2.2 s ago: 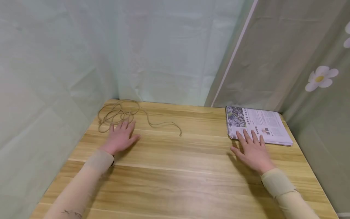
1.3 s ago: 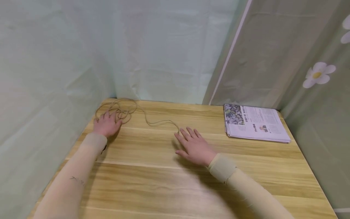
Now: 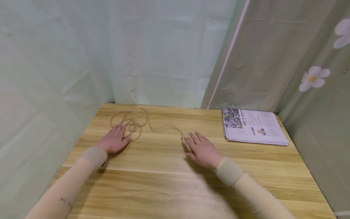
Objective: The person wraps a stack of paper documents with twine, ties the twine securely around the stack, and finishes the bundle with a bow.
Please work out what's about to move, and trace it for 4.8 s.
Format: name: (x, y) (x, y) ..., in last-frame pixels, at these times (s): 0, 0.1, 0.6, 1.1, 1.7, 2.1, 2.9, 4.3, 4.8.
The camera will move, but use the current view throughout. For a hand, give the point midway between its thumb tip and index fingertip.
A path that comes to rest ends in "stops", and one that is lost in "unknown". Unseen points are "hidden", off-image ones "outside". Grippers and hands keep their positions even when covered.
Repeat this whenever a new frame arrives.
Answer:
brown twine: (137, 125) (142, 126) (158, 132) (170, 138) (167, 138) (171, 141) (170, 139) (175, 142) (178, 147)
left hand: (121, 132) (125, 134) (141, 139) (152, 143) (140, 139) (133, 135) (151, 138) (133, 135) (121, 133)
right hand: (179, 146) (180, 146) (186, 146) (183, 149) (203, 157) (216, 155) (169, 144) (207, 155) (225, 159)

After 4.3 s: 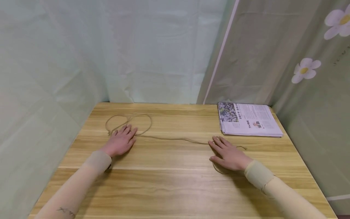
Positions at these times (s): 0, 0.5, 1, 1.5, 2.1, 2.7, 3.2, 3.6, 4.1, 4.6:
brown twine: (172, 139) (175, 143) (180, 139) (181, 136) (181, 144) (182, 141) stops
left hand: (130, 134) (117, 132) (108, 136) (115, 135) (114, 139) (105, 141) (101, 141) stops
right hand: (204, 150) (222, 153) (242, 150) (239, 142) (237, 149) (250, 143) (253, 144) (255, 144) stops

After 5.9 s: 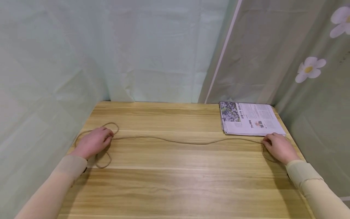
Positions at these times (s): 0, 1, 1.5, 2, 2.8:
brown twine: (185, 143) (168, 140) stops
stack of folded newspapers: (250, 119) (250, 119) (250, 119) (250, 119) (231, 120)
left hand: (105, 137) (179, 147) (196, 150) (197, 149) (187, 141)
right hand: (258, 143) (261, 126) (258, 125) (258, 124) (240, 125)

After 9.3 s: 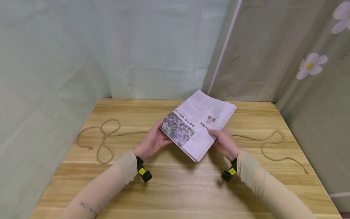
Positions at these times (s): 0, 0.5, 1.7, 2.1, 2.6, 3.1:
stack of folded newspapers: (198, 124) (189, 140) (185, 134) stops
left hand: (163, 120) (163, 146) (160, 140) (161, 140) (159, 137) (148, 125)
right hand: (203, 125) (197, 135) (196, 130) (198, 131) stops

